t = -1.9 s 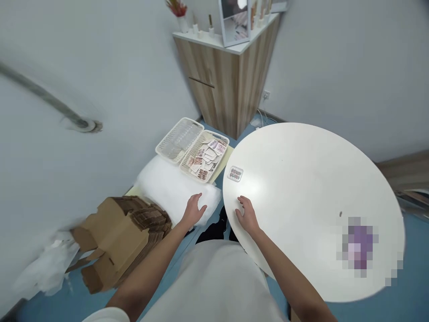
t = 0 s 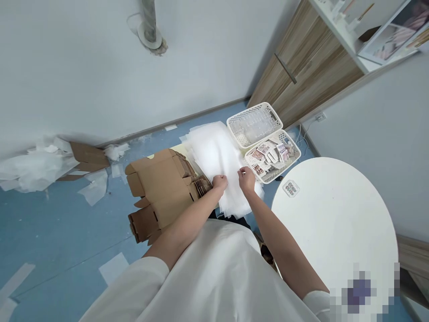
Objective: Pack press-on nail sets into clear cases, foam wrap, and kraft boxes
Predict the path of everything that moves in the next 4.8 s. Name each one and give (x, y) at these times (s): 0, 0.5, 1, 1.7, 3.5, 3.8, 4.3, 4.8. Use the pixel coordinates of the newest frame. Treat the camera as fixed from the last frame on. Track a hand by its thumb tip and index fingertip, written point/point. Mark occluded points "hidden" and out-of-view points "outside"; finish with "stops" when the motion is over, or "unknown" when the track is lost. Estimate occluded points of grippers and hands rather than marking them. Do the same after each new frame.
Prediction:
white foam wrap sheet: (219, 163) (217, 162) (216, 161) (216, 156) (335, 248) (340, 260) (329, 247) (334, 248)
left hand: (226, 178)/(228, 181) (225, 176)/(226, 178) (236, 171)/(238, 175) (234, 171)/(237, 174) (302, 248)/(302, 227) (297, 260)/(305, 250) unknown
right hand: (240, 173)/(239, 172) (235, 177)/(235, 177) (237, 177)/(234, 171) (241, 174)/(240, 177) (329, 273)/(331, 267) (324, 277)/(335, 276) (315, 261)/(319, 252) (310, 233)/(313, 226)

